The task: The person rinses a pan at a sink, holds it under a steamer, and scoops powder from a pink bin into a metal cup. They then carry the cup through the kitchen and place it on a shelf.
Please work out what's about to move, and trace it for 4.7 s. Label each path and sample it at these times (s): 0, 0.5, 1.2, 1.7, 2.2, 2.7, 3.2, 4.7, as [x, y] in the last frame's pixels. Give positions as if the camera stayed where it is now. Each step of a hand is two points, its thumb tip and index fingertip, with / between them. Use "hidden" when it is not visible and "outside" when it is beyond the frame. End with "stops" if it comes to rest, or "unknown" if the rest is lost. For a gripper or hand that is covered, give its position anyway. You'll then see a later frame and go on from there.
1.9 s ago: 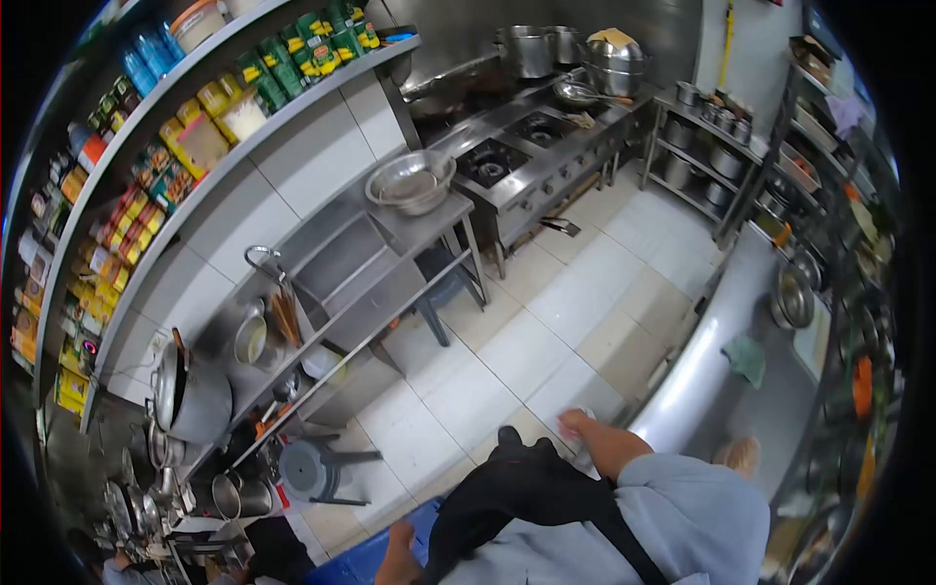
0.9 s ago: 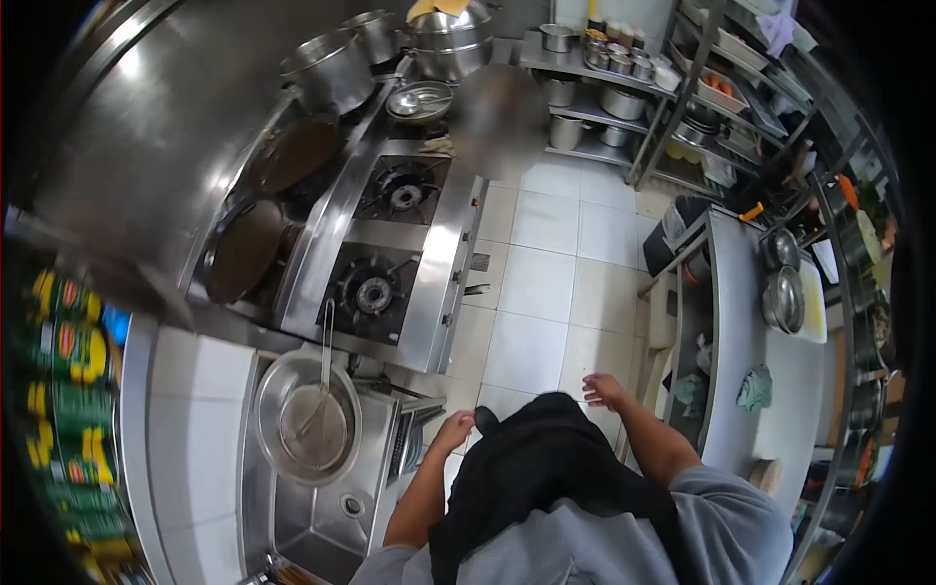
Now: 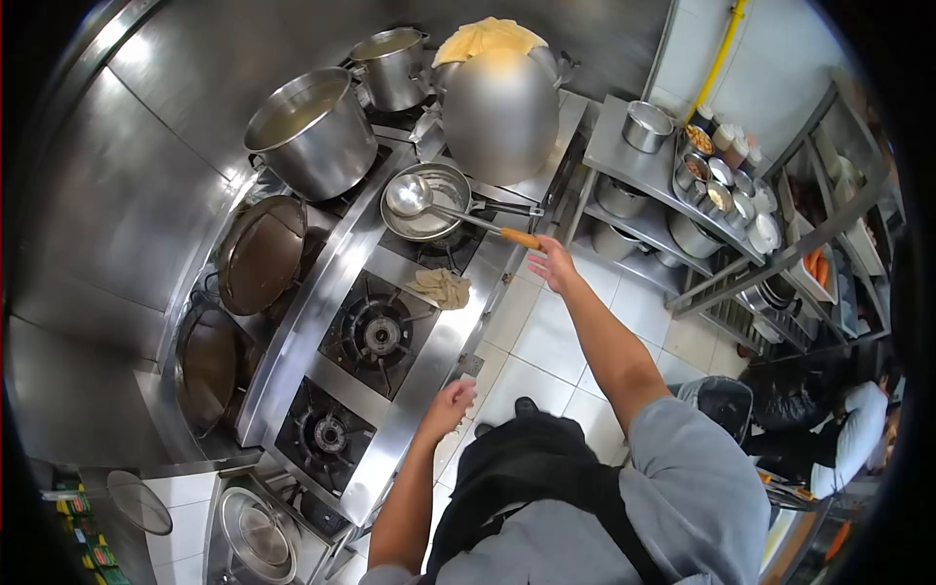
steel frying pan with black handle: [426, 202] [426, 202] [426, 202] [426, 202] [426, 202] [426, 202] [426, 202] [376, 279]
steel ladle with wooden handle: [462, 216] [467, 255] [467, 255] [467, 255] [467, 255] [467, 255] [467, 255] [455, 330]
left hand: [472, 391]/[473, 384] [486, 382]/[487, 381] [545, 393]/[546, 393] [557, 389]/[556, 390] [551, 386]/[550, 385] [549, 380]/[547, 380] [534, 354]/[533, 354] [498, 369]/[484, 363]
right hand: [543, 238]/[541, 236] [557, 226]/[555, 227] [552, 197]/[551, 198] [546, 196]/[546, 196] [547, 199]/[548, 199] [548, 202]/[549, 202] [552, 208]/[553, 206] [518, 325]/[516, 310]

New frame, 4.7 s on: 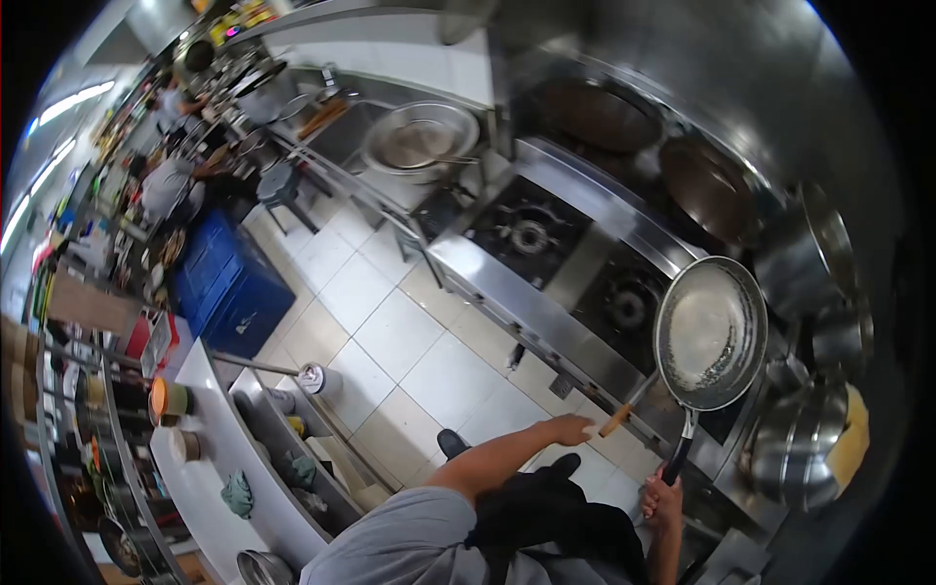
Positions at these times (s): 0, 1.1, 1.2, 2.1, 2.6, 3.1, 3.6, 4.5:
steel frying pan with black handle: [711, 333] [335, 157] [340, 152] [361, 122] [350, 124] [338, 125] stops
steel ladle with wooden handle: [636, 398] hidden hidden [609, 294] stops
left hand: [588, 434]/[592, 419] [287, 308]/[292, 312] [281, 274]/[286, 278] [346, 100]/[350, 101] [296, 130]/[300, 129] [284, 201]/[286, 206] [311, 94]/[313, 96] [301, 103]/[304, 98]
right hand: [650, 473]/[661, 472] [328, 189]/[337, 185] [328, 179]/[338, 175] [306, 142]/[312, 142] [314, 140]/[319, 141] [313, 138]/[319, 138] [316, 141]/[328, 143] [308, 142]/[315, 142]

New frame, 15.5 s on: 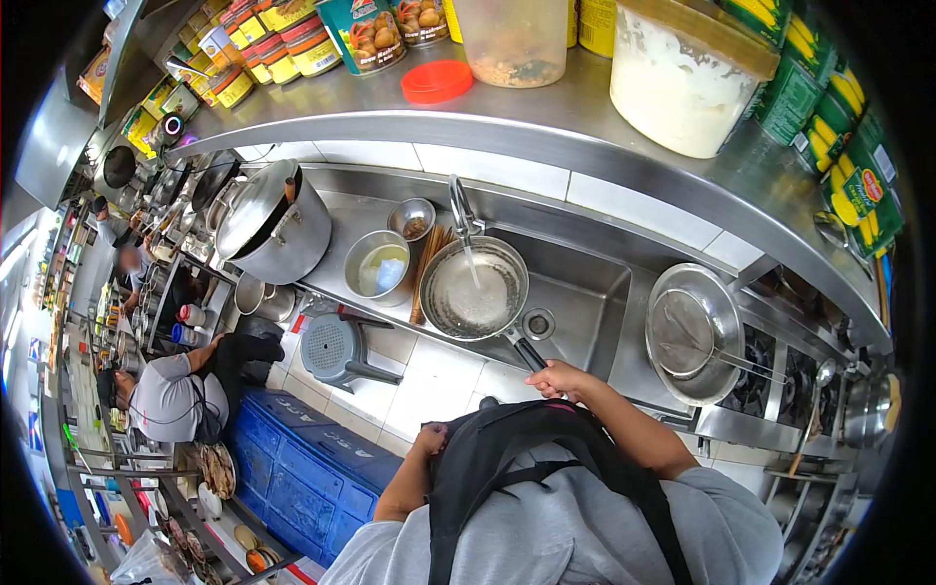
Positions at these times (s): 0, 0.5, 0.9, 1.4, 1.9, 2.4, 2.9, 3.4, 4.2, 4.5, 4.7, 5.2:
chrome faucet lever: hidden hidden hidden hidden hidden hidden [470, 225] [470, 225] [486, 230] [488, 231] stops
left hand: [447, 425]/[448, 427] [447, 427]/[449, 429] [448, 428]/[450, 428] [447, 425]/[448, 427] [448, 422]/[449, 426] [511, 352]/[525, 361] [496, 361]/[501, 373] [488, 363]/[483, 379] [480, 379]/[474, 387] stops
right hand: [526, 378]/[536, 368] [527, 377]/[543, 364] [527, 377]/[539, 368] [525, 378]/[537, 369] [526, 378]/[536, 368] [509, 391]/[513, 389] [514, 399]/[519, 404] [517, 254]/[520, 261] [488, 237]/[484, 241] [489, 233]/[487, 240] [488, 235]/[486, 241] [484, 242]/[489, 243]

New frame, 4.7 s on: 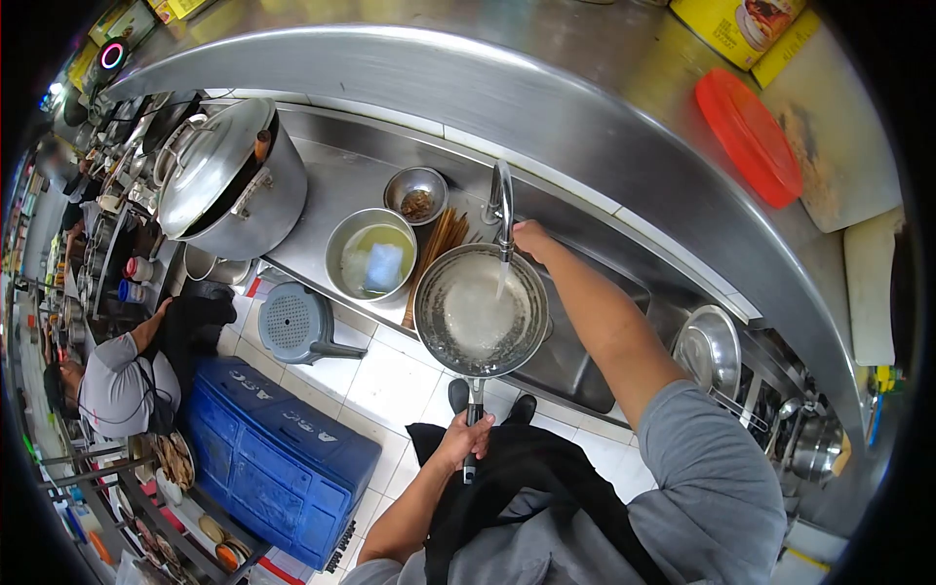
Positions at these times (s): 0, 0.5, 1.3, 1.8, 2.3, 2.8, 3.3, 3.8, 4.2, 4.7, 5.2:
steel frying pan with black handle: [481, 310] [480, 309] [481, 310] [482, 311] [481, 311] [504, 330] [622, 440] [740, 518] [774, 512] [800, 505] [819, 491]
left hand: [493, 413]/[483, 421] [491, 414]/[483, 419] [488, 413]/[479, 423] [488, 414]/[478, 423] [486, 416]/[475, 423] [483, 438]/[473, 442] [547, 534]/[535, 537] [671, 573]/[669, 574] [736, 542]/[735, 541] [777, 523]/[777, 522] [798, 515]/[797, 514]
right hand: [508, 229]/[505, 235] [501, 236]/[505, 236] [504, 232]/[503, 235] [503, 234]/[500, 237] [522, 201]/[511, 208] [594, 383]/[588, 381] [587, 534]/[583, 533] [594, 563]/[590, 566] [649, 565]/[645, 563] outside [786, 519]/[782, 518]

